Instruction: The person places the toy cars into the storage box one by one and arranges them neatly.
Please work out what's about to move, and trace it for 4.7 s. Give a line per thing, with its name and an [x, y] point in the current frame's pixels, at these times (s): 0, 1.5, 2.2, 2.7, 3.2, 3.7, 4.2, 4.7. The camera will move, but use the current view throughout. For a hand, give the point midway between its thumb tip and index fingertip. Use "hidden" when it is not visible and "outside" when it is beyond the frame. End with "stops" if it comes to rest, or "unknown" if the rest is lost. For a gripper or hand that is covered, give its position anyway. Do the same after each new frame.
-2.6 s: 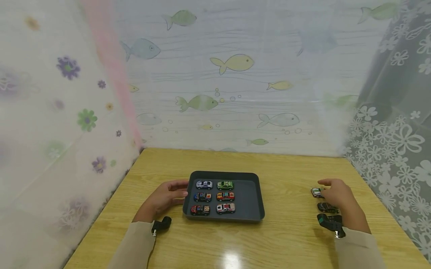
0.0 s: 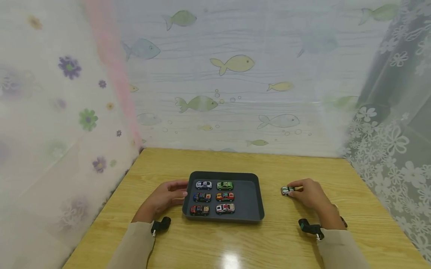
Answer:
white, green and blue toy car: [288, 191] [260, 174] [246, 179] [244, 184] [245, 186] stops
right hand: [286, 190] [259, 174] [245, 178] [242, 181] stops

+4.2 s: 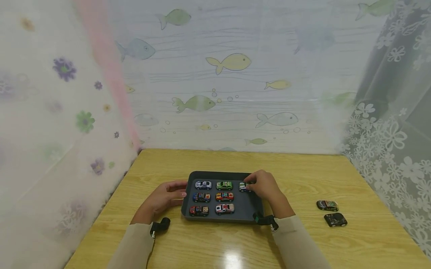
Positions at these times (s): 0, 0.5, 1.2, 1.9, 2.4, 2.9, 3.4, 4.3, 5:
dark multicolored toy car: [327, 205] [327, 205] [327, 205] [327, 205] [327, 205] [326, 206] [325, 205] [314, 204] [297, 201]
right hand: [243, 184] [244, 182] [266, 179] [303, 193] [323, 200] [326, 202] [324, 204] [313, 203] [297, 202]

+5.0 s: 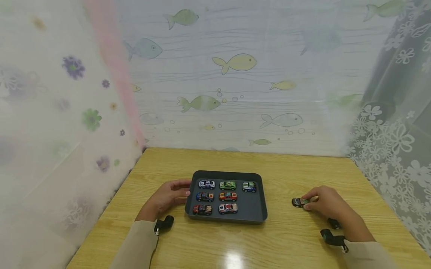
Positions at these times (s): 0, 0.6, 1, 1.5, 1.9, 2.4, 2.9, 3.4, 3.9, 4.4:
dark multicolored toy car: [301, 203] [295, 201] [285, 193] [274, 180] [269, 178] [263, 178] [251, 184] [250, 192] [248, 196] [248, 197]
right hand: [301, 204] [294, 202] [284, 194] [273, 182] [269, 180] [262, 180] [251, 186] [248, 194] stops

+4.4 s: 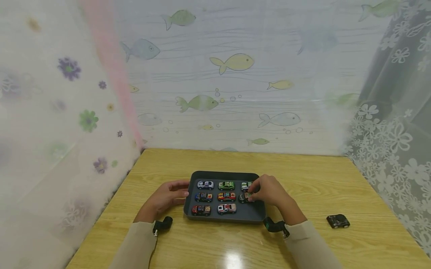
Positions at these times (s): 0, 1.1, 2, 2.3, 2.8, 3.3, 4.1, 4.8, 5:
black toy car: [338, 221] [338, 221] [338, 221] [338, 221] [335, 219] [334, 220] [317, 218] [292, 214] [290, 214]
right hand: [246, 196] [267, 191] [338, 208] [339, 215] [336, 218] [334, 220] [317, 218] [292, 216] [289, 215]

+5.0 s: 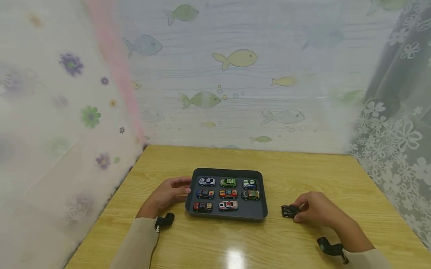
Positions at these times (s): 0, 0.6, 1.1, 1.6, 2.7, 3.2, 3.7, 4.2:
black toy car: [291, 211] [286, 211] [283, 202] [272, 197] [255, 197] [252, 204] stops
right hand: [291, 214] [285, 213] [281, 205] [272, 199] [254, 199] [250, 201] [250, 203] [250, 205]

